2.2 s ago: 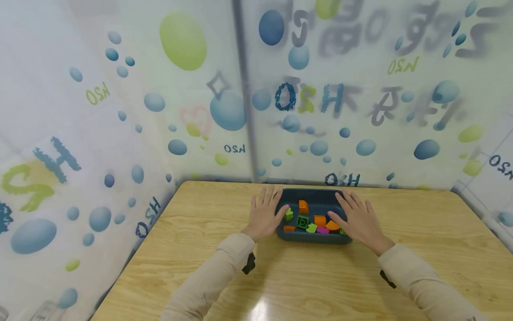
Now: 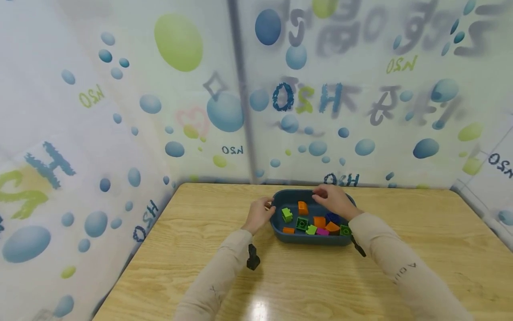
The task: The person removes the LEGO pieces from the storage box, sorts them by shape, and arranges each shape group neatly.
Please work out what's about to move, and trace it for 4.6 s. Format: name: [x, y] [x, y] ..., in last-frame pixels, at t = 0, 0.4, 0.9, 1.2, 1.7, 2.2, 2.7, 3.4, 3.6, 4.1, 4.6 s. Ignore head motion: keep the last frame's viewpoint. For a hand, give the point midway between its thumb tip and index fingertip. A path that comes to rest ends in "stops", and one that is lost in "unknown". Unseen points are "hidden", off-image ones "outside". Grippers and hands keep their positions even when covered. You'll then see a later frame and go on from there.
right hand: [309, 195] [304, 195] [298, 201] [295, 204] [297, 200] [296, 199] [295, 201] [295, 208] stops

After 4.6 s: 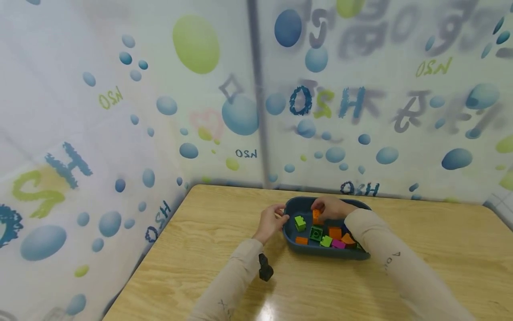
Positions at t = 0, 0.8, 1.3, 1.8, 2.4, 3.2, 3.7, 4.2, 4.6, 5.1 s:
orange curved LEGO brick: [317, 217] [317, 217] [312, 246] [300, 270] [295, 270] stops
right hand: [310, 215] [310, 216] [305, 244] [293, 268] [286, 269] [289, 269] [290, 267] [300, 249] [309, 228] [310, 225]

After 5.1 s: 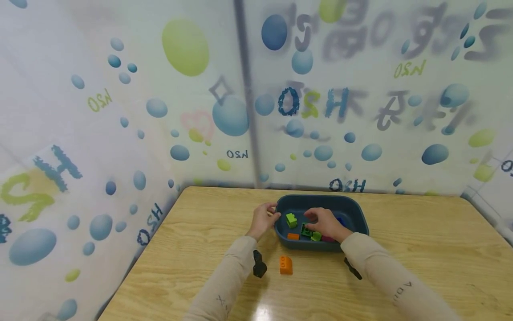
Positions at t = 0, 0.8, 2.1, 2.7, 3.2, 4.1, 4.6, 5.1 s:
dark green curved LEGO brick: [307, 230] [307, 230] [307, 229] [307, 228] [309, 225] [307, 247] [308, 269] [310, 272]
right hand: [301, 221] [298, 227] [298, 229] [298, 227] [302, 221] [301, 244] [300, 264] [303, 269]

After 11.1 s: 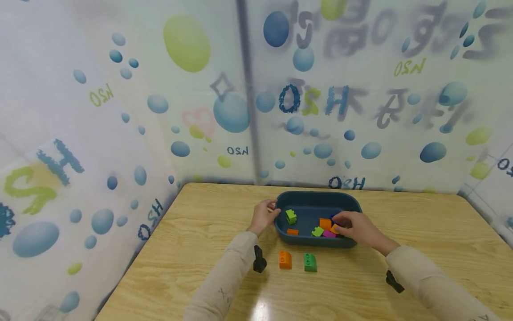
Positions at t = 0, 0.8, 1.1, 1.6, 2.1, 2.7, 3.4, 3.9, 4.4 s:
orange curved LEGO brick: [336, 228] [335, 229] [335, 229] [335, 230] [335, 229] [338, 224] [334, 244] [334, 269] [333, 272]
right hand: [330, 225] [328, 231] [328, 229] [329, 232] [329, 229] [333, 220] [331, 238] [331, 263] [329, 265]

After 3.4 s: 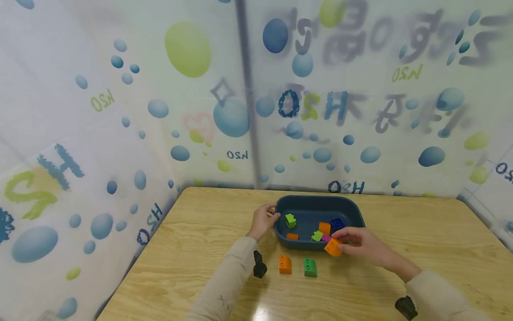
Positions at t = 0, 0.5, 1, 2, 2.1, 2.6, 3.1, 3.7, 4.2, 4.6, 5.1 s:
orange curved LEGO brick: [333, 248] [334, 273] [333, 276] [332, 274] [333, 272] [334, 269] stops
right hand: [331, 242] [331, 267] [329, 270] [324, 273] [325, 272] [327, 269] [325, 268] [328, 271] [328, 270] [330, 264] [332, 246]

